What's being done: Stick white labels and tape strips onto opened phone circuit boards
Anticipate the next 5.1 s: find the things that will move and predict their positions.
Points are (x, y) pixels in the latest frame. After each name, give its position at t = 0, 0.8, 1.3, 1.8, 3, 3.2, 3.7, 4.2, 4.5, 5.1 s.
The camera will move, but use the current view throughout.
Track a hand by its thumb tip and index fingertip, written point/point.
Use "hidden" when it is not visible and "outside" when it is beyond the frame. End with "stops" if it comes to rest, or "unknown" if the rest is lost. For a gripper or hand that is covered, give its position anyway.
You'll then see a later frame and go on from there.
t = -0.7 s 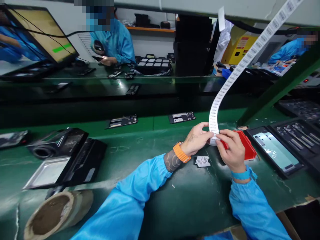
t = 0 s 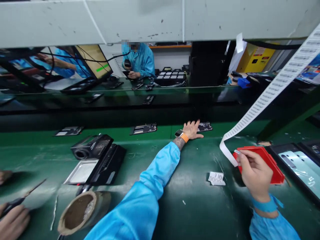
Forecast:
opened black phone with exposed circuit board: (201, 127) (209, 142) (210, 144) (211, 152) (207, 165) (207, 166) (203, 160) (206, 170) (209, 173) (207, 138)
small white barcode label: (237, 152) (208, 165) (206, 165) hidden hidden hidden hidden hidden hidden hidden
left hand: (203, 134)/(200, 119) (197, 135)/(219, 140) (200, 137)/(220, 143) (216, 145)/(212, 142) (214, 149)/(214, 150) (215, 152)/(216, 152) (209, 143)/(209, 145) (205, 138)/(213, 154) (207, 142)/(220, 155) (208, 115)/(222, 130)
right hand: (241, 153)/(239, 150) (210, 163)/(211, 166) (209, 164)/(209, 167) (217, 158)/(220, 147) (218, 162)/(214, 160) (217, 162)/(215, 164) (217, 169)/(216, 172) (209, 166)/(206, 167) (210, 166)/(210, 170) (259, 154)/(261, 160)

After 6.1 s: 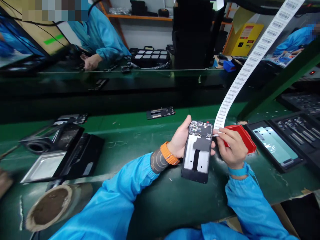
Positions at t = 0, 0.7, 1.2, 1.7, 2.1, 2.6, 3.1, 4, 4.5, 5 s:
opened black phone with exposed circuit board: (198, 151) (194, 141) (171, 134) (177, 141) (182, 150) (198, 145) (174, 145) (182, 153) (179, 153) (182, 147)
long white barcode label strip: (249, 68) (232, 90) (232, 86) stops
small white sticker sheet: (200, 156) (200, 156) (200, 156) (200, 156) (200, 156) (200, 156) (200, 156) (205, 151) (201, 148) (196, 151)
small white barcode label: hidden hidden (167, 155) (167, 166) (173, 175) hidden hidden hidden hidden hidden
small white barcode label: (217, 132) (211, 142) (210, 140) (209, 138) (212, 134) hidden hidden hidden hidden hidden
left hand: (190, 116)/(219, 134) (182, 114)/(202, 120) (177, 113)/(182, 119) (191, 123)/(190, 131) (195, 122)/(197, 135) (188, 115)/(199, 126) (174, 122)/(190, 127) (193, 156)/(203, 146) (193, 141)/(195, 147) (173, 118)/(197, 126)
right hand: (219, 138)/(216, 136) (213, 140)/(214, 141) (210, 146)/(211, 147) (209, 139)/(213, 139) (214, 136)/(220, 133) (201, 140)/(206, 134) (203, 150)/(203, 146) (204, 144)/(205, 144) (206, 143)/(206, 145) (204, 145)/(206, 149)

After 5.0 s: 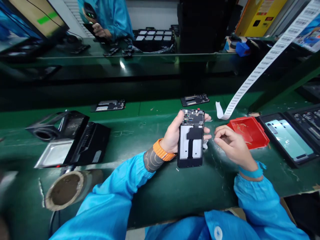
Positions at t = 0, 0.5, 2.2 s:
right hand: (214, 137)/(215, 141) (215, 137)/(218, 131) (199, 145)/(208, 151)

